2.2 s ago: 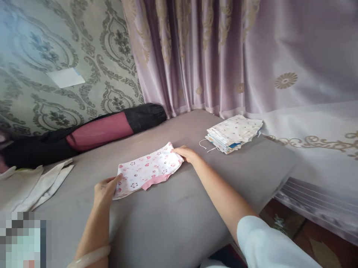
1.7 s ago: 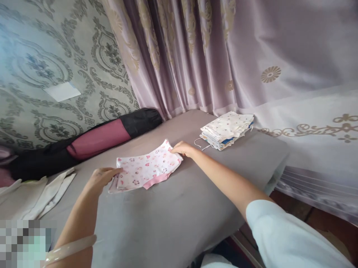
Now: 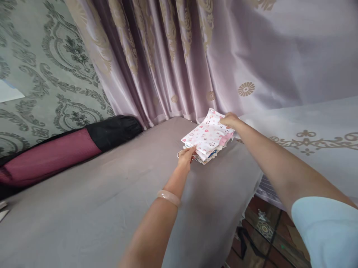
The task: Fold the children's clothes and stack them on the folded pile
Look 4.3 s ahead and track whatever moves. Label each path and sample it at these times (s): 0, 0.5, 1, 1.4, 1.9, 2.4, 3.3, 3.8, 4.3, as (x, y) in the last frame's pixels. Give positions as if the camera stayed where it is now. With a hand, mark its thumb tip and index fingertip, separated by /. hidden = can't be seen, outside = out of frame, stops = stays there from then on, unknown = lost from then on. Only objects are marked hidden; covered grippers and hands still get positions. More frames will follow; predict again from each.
white long-sleeved child's shirt: (3, 211) (3, 211) (3, 211) (3, 211) (3, 211) (3, 211) outside outside outside
left hand: (198, 144)/(195, 150) (146, 179)/(145, 178) (112, 205)/(112, 200) (109, 205)/(106, 202) (109, 204)/(109, 202) (110, 203)/(109, 203) outside unknown
right hand: (220, 125)/(221, 122) (214, 123)/(217, 123) (210, 123)/(214, 122) (201, 132)/(204, 128) unknown

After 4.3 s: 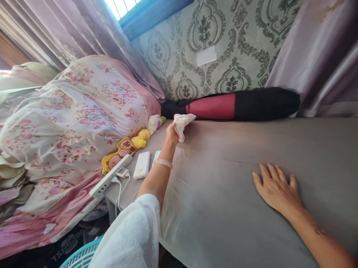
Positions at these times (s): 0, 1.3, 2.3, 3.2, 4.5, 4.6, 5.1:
white long-sleeved child's shirt: (182, 124) (262, 159) (279, 168) (287, 177) (303, 182) (301, 172) (330, 146)
left hand: (175, 122)/(177, 122) (268, 166)/(265, 157) (280, 181)/(261, 184) (256, 167)/(250, 164) (225, 114)/(212, 104) (224, 118)/(212, 106) (230, 98)/(226, 97)
right hand: (256, 174)/(260, 166) (301, 166)/(298, 165) (318, 164)/(318, 176) unknown

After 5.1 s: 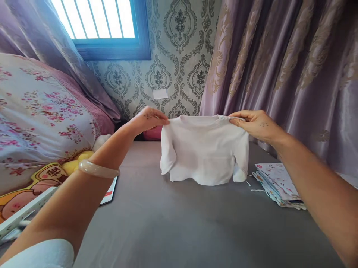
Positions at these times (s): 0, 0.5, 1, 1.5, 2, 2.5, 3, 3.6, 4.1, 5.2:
white long-sleeved child's shirt: (204, 149) (200, 138) (200, 145) (197, 143) (198, 179) (188, 203) (189, 193) (187, 188) (187, 182) (187, 183)
left hand: (170, 125)/(169, 124) (174, 120)/(173, 120) (173, 119)/(171, 118) (168, 118)/(170, 117) (160, 120)/(161, 122) (168, 161)/(170, 160) (172, 155)/(172, 156) (173, 154)/(170, 155) (160, 164)/(157, 166) (144, 159)/(144, 159)
right hand: (225, 122)/(225, 123) (222, 117)/(222, 121) (221, 118)/(220, 120) (226, 121)/(224, 119) (229, 122)/(226, 127) (202, 163)/(203, 165) (201, 158)/(202, 159) (201, 157)/(202, 158) (227, 166)/(226, 169) (233, 163)/(231, 166)

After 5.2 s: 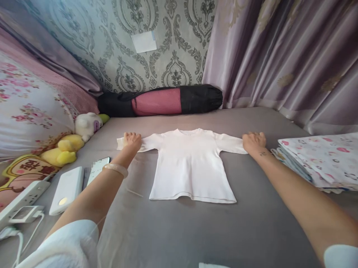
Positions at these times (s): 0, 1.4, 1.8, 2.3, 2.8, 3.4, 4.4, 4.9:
left hand: (137, 140)/(138, 140) (157, 170)/(154, 171) (158, 178)/(156, 173) (158, 175)/(161, 168) (177, 157)/(172, 149) (181, 149)/(178, 142) (185, 135)/(180, 130) (189, 140)/(188, 136)
right hand: (246, 139)/(243, 141) (223, 167)/(221, 167) (224, 181)/(222, 170) (223, 177)/(219, 177) (204, 162)/(212, 152) (192, 153)/(198, 145) (191, 137)/(197, 131) (205, 145)/(201, 142)

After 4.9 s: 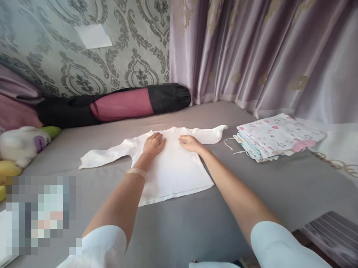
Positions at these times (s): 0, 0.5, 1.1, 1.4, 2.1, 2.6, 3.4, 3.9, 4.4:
white long-sleeved child's shirt: (172, 164) (173, 161) (174, 162) (178, 161) (176, 163) (169, 162) (167, 161) (163, 161) (164, 163)
left hand: (165, 139)/(164, 136) (164, 139)/(164, 136) (177, 133)/(180, 128) (185, 129)/(189, 126) (188, 129)/(188, 127) (190, 139)/(190, 134) (189, 138)/(189, 134) unknown
right hand: (180, 142)/(177, 139) (220, 134)/(219, 134) (212, 129)/(216, 128) (222, 127)/(228, 125) (228, 125)/(229, 121) (230, 125)/(226, 119) (202, 106)/(193, 101) (178, 117)/(175, 118) (175, 121)/(173, 119)

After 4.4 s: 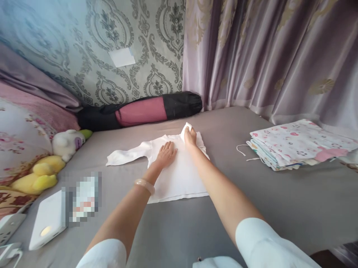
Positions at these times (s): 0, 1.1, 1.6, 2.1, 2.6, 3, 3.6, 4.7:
white long-sleeved child's shirt: (176, 166) (182, 165) (184, 165) (182, 166) (182, 165) (184, 165) (184, 163) (177, 165)
left hand: (177, 150)/(175, 143) (166, 147)/(170, 143) (165, 145)/(170, 140) (170, 144)/(170, 140) (169, 144)/(170, 141) (167, 144)/(170, 142) (172, 142)/(172, 139) (167, 162)/(159, 154)
right hand: (187, 127)/(185, 124) (197, 135)/(197, 135) (204, 137)/(204, 135) (180, 141)/(184, 134) (184, 141)/(191, 134) (193, 140)/(199, 133) (188, 139)/(192, 131) (163, 147)/(163, 140)

